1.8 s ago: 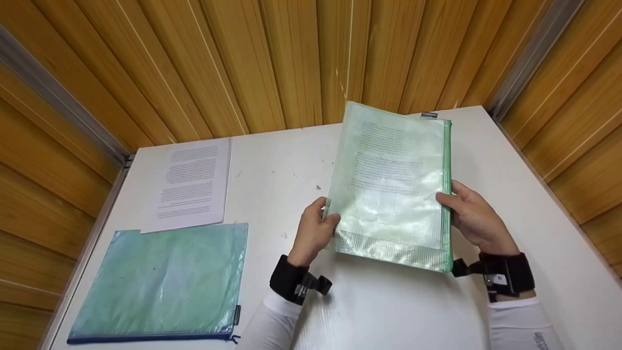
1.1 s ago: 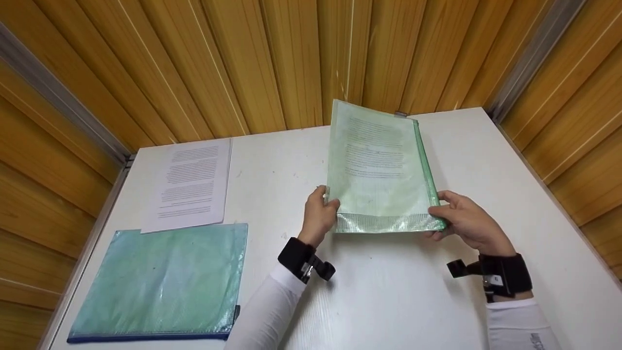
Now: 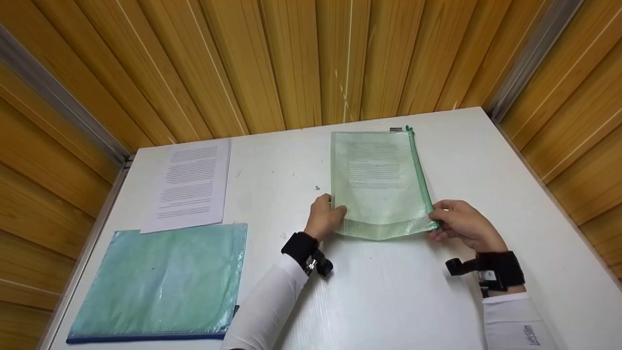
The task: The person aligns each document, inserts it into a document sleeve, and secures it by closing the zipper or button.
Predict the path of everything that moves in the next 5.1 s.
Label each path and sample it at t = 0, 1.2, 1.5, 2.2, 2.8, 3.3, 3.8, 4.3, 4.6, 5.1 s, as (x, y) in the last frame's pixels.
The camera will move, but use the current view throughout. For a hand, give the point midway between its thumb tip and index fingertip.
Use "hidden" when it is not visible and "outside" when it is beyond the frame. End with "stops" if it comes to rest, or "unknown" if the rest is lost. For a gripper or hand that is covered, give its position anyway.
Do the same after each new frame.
light green zip sleeve with document: (379, 181) (381, 176) (381, 171) stops
left hand: (346, 209) (348, 232) (352, 226) (353, 217) (350, 220) (343, 232) (308, 241) (257, 259) (250, 265) (262, 272)
right hand: (433, 220) (445, 212) (449, 208) (450, 206) (451, 205) (446, 204) (411, 207) (343, 225) (312, 240) (283, 254)

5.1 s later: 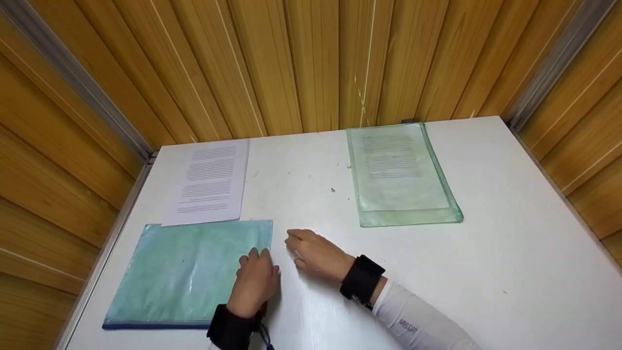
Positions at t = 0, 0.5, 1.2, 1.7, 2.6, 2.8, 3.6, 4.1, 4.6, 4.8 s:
teal sleeve with blue zipper: (193, 273) (226, 269) (245, 261) (249, 260) (256, 262) (258, 262) (280, 242) (300, 227) (309, 211) (310, 207)
left hand: (277, 268) (295, 264) (313, 282) (317, 279) (320, 263) (322, 262) (319, 267) (311, 269) (291, 258) (283, 251)
right hand: (298, 253) (302, 252) (317, 239) (323, 242) (332, 254) (334, 249) (353, 214) (376, 194) (388, 187) (389, 185)

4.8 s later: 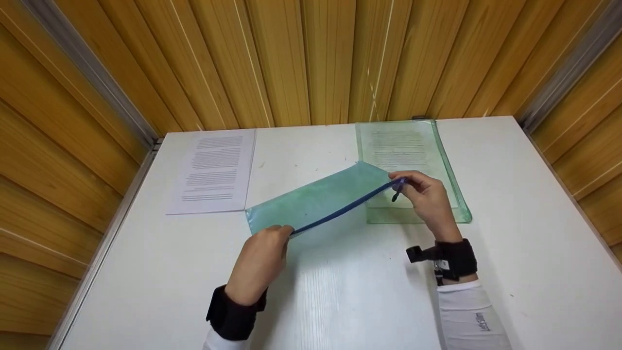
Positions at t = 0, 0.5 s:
left hand: (290, 245) (271, 207)

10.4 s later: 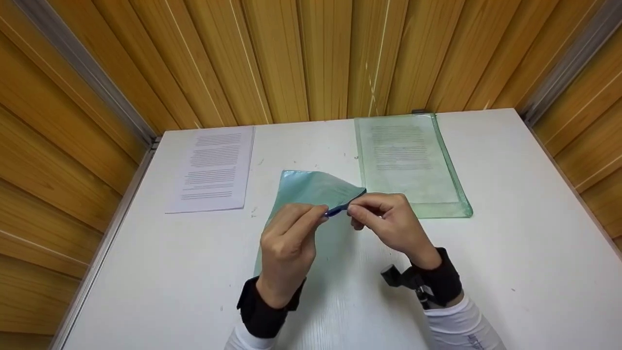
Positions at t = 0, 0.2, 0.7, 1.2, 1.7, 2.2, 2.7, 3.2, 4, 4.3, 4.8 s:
left hand: (331, 214) (331, 214) (336, 217) (333, 215) (331, 217) (325, 214) (316, 213) (312, 212) (305, 210) (299, 210) (298, 209)

